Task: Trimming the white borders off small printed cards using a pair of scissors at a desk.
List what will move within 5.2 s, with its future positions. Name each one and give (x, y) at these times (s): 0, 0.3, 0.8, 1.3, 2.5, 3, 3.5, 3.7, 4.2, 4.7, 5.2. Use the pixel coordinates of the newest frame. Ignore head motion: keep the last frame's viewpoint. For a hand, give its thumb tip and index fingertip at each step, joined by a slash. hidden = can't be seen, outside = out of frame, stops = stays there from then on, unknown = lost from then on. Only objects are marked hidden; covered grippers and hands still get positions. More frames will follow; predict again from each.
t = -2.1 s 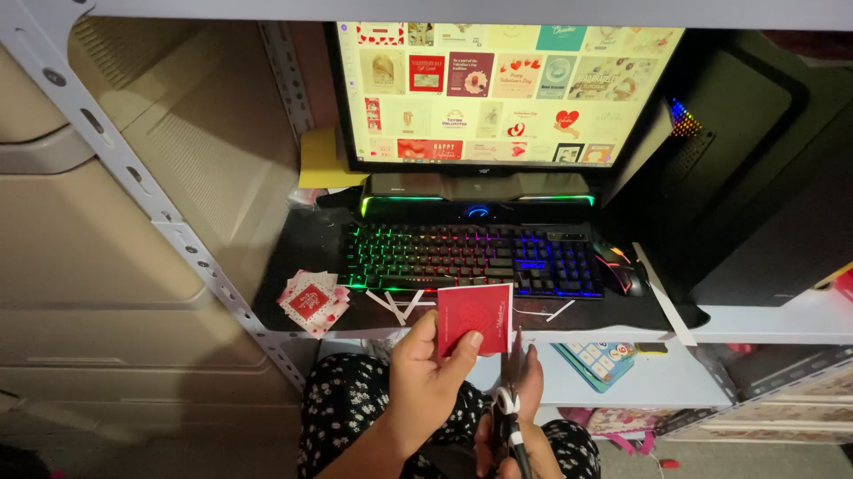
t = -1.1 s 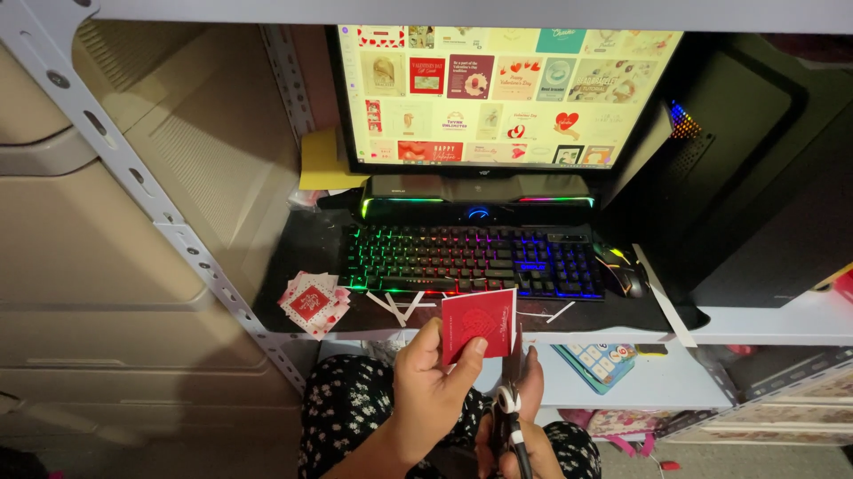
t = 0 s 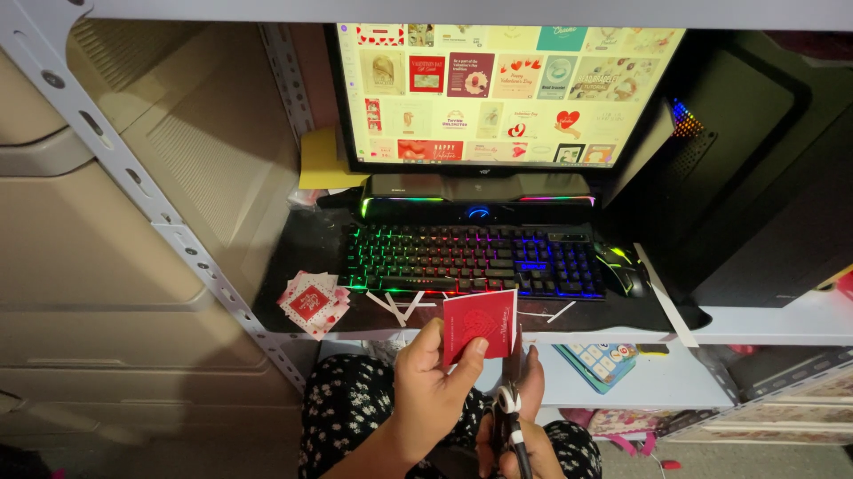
red Valentine card with heart design: (478, 326) (477, 327) (475, 324) (477, 326) (481, 326) (479, 328) (478, 329) (477, 329) (483, 337) stops
left hand: (481, 343)/(475, 343) (481, 344)/(476, 340) (480, 342)/(472, 313) (481, 343)/(472, 313) (486, 343)/(477, 314) (485, 344)/(476, 316) (483, 343)/(474, 315) (483, 344)/(474, 315) (488, 350)/(480, 320) (491, 355)/(485, 325) (491, 356)/(485, 326)
right hand: (512, 459)/(475, 439) (512, 456)/(475, 438) (514, 457)/(473, 444) (513, 453)/(473, 453) (512, 452)/(485, 467) (507, 449)/(490, 473) (504, 447)/(486, 470) (502, 444)/(485, 472) (505, 442)/(486, 469) (510, 448)/(484, 459) (509, 444)/(480, 454)

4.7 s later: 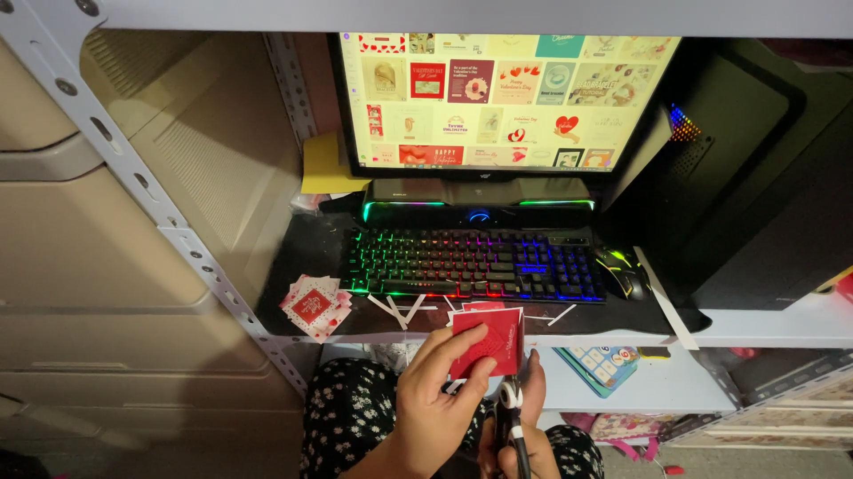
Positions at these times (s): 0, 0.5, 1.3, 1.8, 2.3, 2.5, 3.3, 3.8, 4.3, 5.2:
red Valentine card with heart design: (484, 343) (485, 345) (472, 330) (470, 331) (470, 329) (469, 330) (470, 330) (470, 328) (473, 331) (506, 361)
black and white scissors: (512, 394) (516, 391) (508, 412) (506, 408) (508, 412) (508, 413) (506, 410) (507, 414) (507, 412) (630, 354)
left hand: (489, 357)/(483, 327) (490, 359)/(484, 329) (482, 351)/(468, 318) (481, 351)/(466, 316) (479, 351)/(465, 317) (480, 350)/(466, 317) (481, 351)/(466, 317) (479, 350)/(464, 317) (481, 353)/(467, 318) (496, 392)/(496, 314)
right hand: (509, 450)/(484, 462) (508, 446)/(479, 457) (509, 458)/(488, 478) (503, 456)/(486, 475) (508, 450)/outside (508, 458)/(481, 470) (505, 463)/(486, 475) (504, 454)/outside (501, 457)/(486, 471) (534, 367)/(552, 361)

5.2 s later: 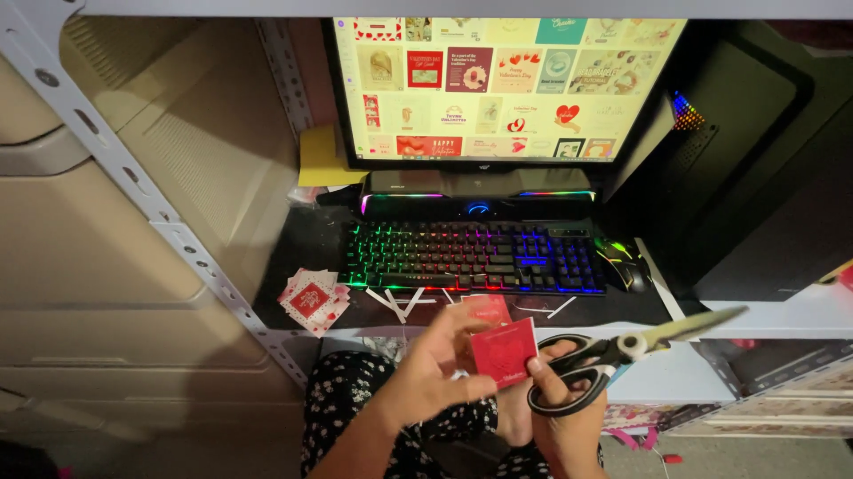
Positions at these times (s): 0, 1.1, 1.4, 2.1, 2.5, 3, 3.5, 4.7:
red Valentine card with heart design: (504, 354) (471, 318) (471, 322) (471, 324) (471, 325) (459, 334) (463, 332) (466, 329)
black and white scissors: (629, 346) (507, 391) (506, 392) stops
left hand: (493, 386)/(493, 308) (477, 334)/(474, 318) (477, 339)/(475, 317) (477, 341)/(473, 324) (476, 340)/(474, 320) (480, 349)/(478, 334) (483, 347)/(479, 340) (483, 347)/(483, 332)
right hand: (533, 360)/(550, 354) (511, 444)/(476, 437) (508, 442)/(474, 438) (507, 447)/(473, 439) (511, 452)/(474, 439) (533, 345)/(507, 336) (533, 343)/(502, 337) (509, 452)/(472, 438)

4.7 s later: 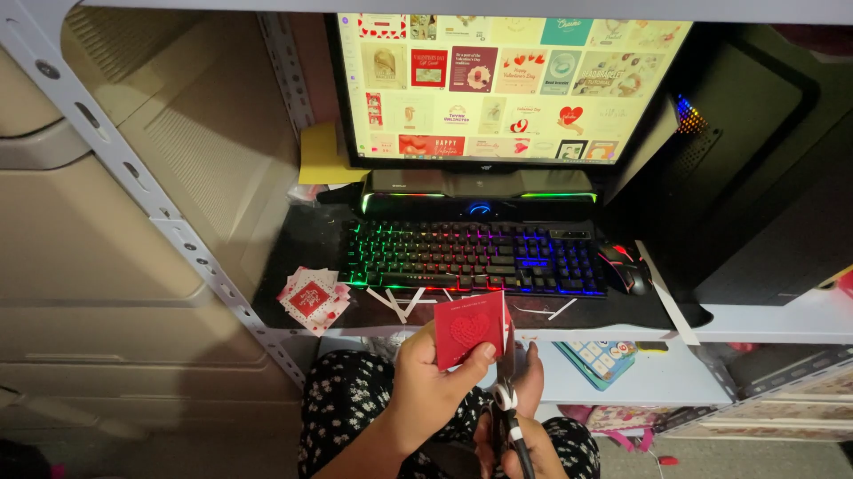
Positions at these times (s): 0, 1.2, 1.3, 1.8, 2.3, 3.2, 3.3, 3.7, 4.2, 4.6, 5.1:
left hand: (487, 347)/(487, 332) (487, 346)/(485, 330) (488, 347)/(489, 329) (491, 348)/(492, 330) (478, 348)/(422, 281) (473, 346)/(463, 304) (474, 346)/(462, 303) (475, 346)/(461, 303) (474, 346)/(460, 302) (475, 348)/(460, 304) (479, 352)/(467, 309)
right hand: (511, 452)/(473, 437) (535, 346)/(508, 341) (508, 453)/(477, 438) (535, 345)/(505, 335) (510, 445)/(476, 444) (508, 446)/(478, 452) (506, 443)/(475, 446) (505, 446)/(484, 461) (505, 445)/(481, 460) (503, 442)/(484, 463) (508, 443)/(490, 464)

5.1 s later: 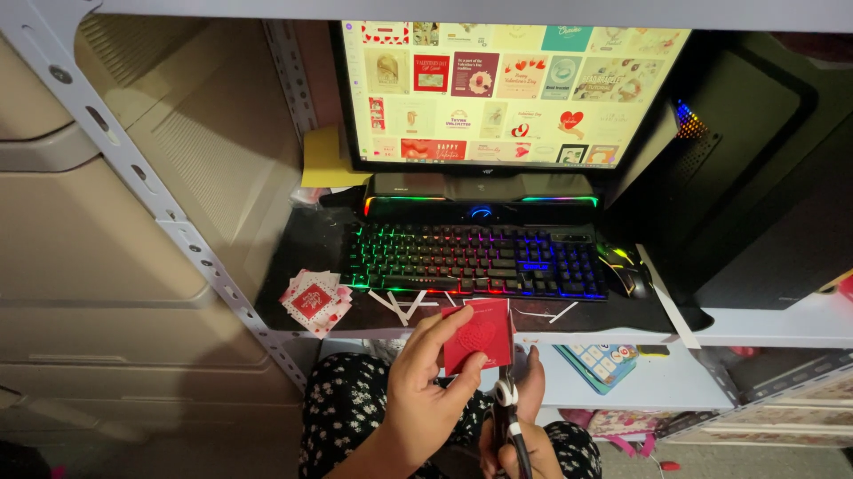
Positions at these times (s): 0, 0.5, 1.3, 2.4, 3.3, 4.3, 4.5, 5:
black and white scissors: (507, 392) (509, 393) (512, 391) (510, 410) stops
right hand: (508, 446)/(490, 468) (511, 452)/(484, 468) (507, 444)/(488, 470) (513, 457)/(485, 469) (512, 464)/(480, 470) stops

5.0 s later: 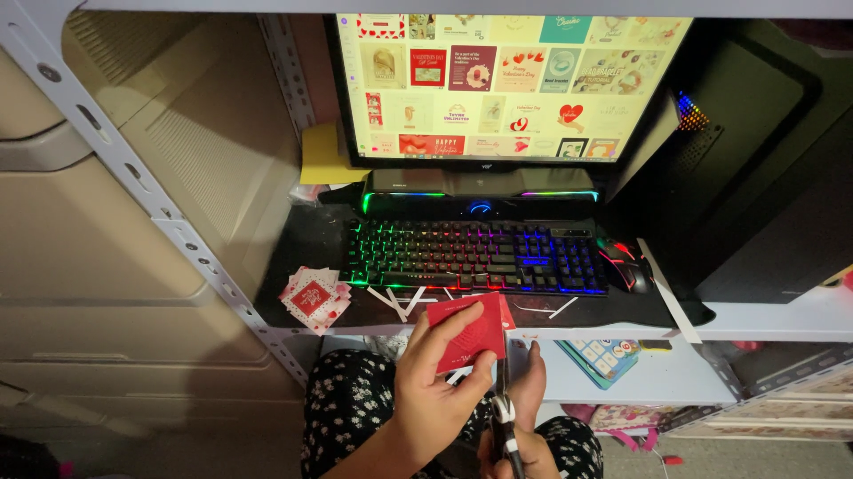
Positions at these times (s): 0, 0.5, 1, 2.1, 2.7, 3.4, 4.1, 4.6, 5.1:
red Valentine card with heart design: (465, 331) (467, 333) (468, 333) (474, 341) (478, 344) (484, 352) (475, 341) stops
left hand: (488, 350)/(475, 311) (486, 349)/(478, 309) (486, 349)/(480, 310) (494, 359)/(486, 318) (496, 362)/(490, 322) (501, 369)/(496, 327) (494, 361)/(485, 318) stops
right hand: (507, 462)/(483, 470) (505, 465)/(481, 463) (503, 464)/(485, 468) (506, 464)/(482, 475) (506, 463)/(480, 472) (504, 460)/(485, 464) (522, 464)/(488, 442) (513, 463)/(482, 469) (512, 459)/(482, 471)

